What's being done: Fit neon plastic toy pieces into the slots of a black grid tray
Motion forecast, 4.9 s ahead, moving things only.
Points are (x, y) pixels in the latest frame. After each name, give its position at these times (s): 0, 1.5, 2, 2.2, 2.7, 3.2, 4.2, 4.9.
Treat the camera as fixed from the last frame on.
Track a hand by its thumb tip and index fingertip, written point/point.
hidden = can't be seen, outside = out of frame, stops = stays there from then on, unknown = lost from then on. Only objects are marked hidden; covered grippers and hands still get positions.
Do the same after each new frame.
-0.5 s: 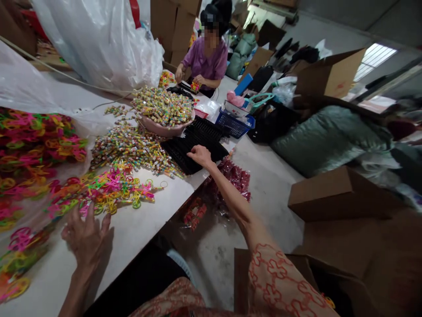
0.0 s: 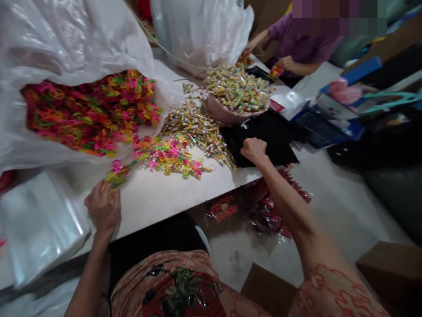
black grid tray: hidden (132, 220) (142, 212) (140, 212) (141, 207) (141, 208) (153, 193) (153, 193)
orange and yellow toy bicycle: hidden hidden hidden (147, 192) (147, 171) (129, 183) (121, 192) (126, 208)
pink and red toy bicycle: hidden hidden hidden hidden (114, 183) (115, 184) (106, 192) (106, 192)
left hand: (117, 189)/(112, 182) (116, 224)/(102, 214) (122, 227)/(104, 217) (112, 222)/(107, 211) (116, 207)/(115, 198) (116, 203)/(116, 193) (107, 204)/(110, 200) (120, 222)/(114, 202)
right hand: (241, 148)/(238, 147) (139, 178)/(131, 173) (159, 182)/(157, 185) (156, 191)/(153, 191) (141, 184)/(143, 180) (129, 197)/(137, 192) (129, 197)/(127, 199) (123, 215)/(124, 218)

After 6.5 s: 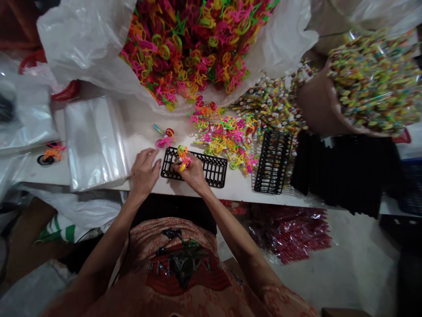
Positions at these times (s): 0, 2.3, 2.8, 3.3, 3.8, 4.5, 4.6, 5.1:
orange and yellow toy bicycle: (183, 158) hidden hidden (176, 166) (177, 149) (178, 154) (175, 154) (170, 155)

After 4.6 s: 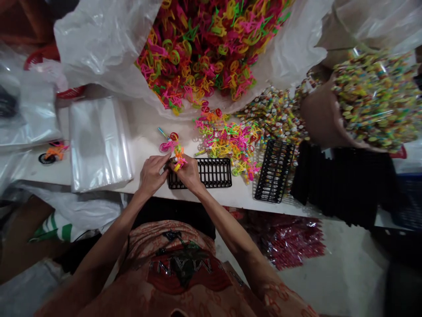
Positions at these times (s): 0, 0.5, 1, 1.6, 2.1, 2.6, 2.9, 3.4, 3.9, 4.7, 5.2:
orange and yellow toy bicycle: (178, 158) (173, 159) (169, 158) stops
pink and red toy bicycle: (169, 144) (169, 144) (169, 144) (184, 165) (187, 175) (177, 178) (171, 180) stops
left hand: (166, 167)/(171, 153) (167, 166)/(170, 154) (167, 166)/(167, 166) (166, 165)/(165, 168) (165, 165)/(164, 167) (166, 165)/(165, 167) (166, 166)/(166, 169) (162, 160)/(165, 144) (179, 163)/(181, 148) (181, 157)/(181, 143) (166, 149)/(173, 135)

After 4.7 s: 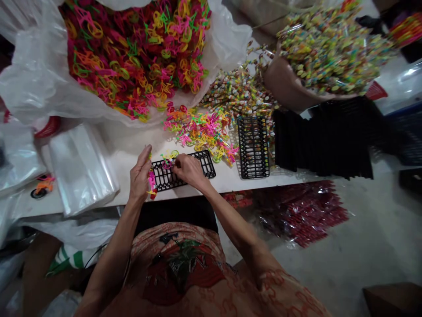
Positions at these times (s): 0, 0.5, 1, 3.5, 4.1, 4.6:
green and yellow toy bicycle: (169, 160) (163, 159) (156, 162) stops
pink and green toy bicycle: hidden hidden hidden hidden (167, 180) (157, 183)
left hand: (152, 158)/(151, 146) (131, 154)/(141, 141) (141, 153)/(148, 142) (151, 160)/(151, 148) stops
right hand: (174, 166)/(174, 166) (161, 168)/(161, 166) (158, 171)/(154, 168) unknown

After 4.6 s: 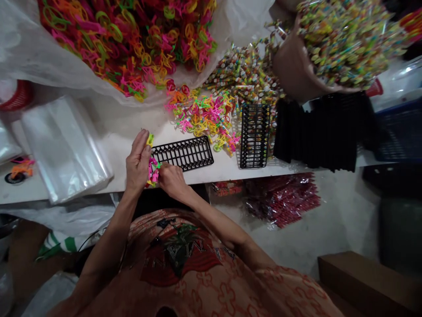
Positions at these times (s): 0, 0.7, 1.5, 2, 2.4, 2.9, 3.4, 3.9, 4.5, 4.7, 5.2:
pink and green toy bicycle: (155, 170) (154, 173) (153, 172) (156, 174) (158, 176) (174, 173) (180, 163) (179, 172) (154, 164) (159, 177) (151, 175)
left hand: (150, 146)/(150, 131) (155, 149)/(152, 130) (155, 159)/(155, 137) (157, 156)/(158, 137) (159, 157)/(162, 138) (159, 159)/(161, 139) (163, 162)/(159, 143) (161, 159)/(164, 145) (167, 156)/(165, 135) (160, 155)/(159, 136) (147, 151)/(147, 135)
right hand: (159, 174)/(156, 174) (156, 173)/(152, 174) (158, 173)/(153, 173) (159, 173)/(155, 174) (160, 172)/(156, 175) (170, 171)/(171, 174) (167, 171)/(171, 173) (165, 183)/(171, 177) (159, 176)/(155, 173) (165, 171)/(161, 168) (204, 136)/(200, 137)

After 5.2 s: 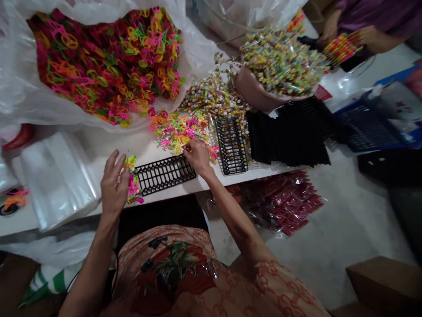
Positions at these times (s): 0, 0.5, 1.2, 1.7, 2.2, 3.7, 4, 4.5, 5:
yellow-wheeled toy bicycle: (181, 146) (149, 159) (143, 160) (142, 162) (138, 166) (135, 169) stops
green, pink and yellow toy bicycle: hidden hidden hidden hidden hidden (158, 159) (179, 137) (161, 165) (152, 179)
left hand: (129, 167)/(129, 154) (132, 165)/(135, 155) (131, 161)/(134, 151) (132, 161)/(135, 151) (130, 161)/(136, 152) stops
right hand: (184, 150)/(181, 151) (144, 168)/(150, 162) (142, 170)/(140, 153) (141, 168)/(139, 152) (141, 170)/(138, 170) (155, 175)/(155, 171) (174, 150)/(175, 148) (152, 175)/(157, 174) (148, 185)/(150, 187)

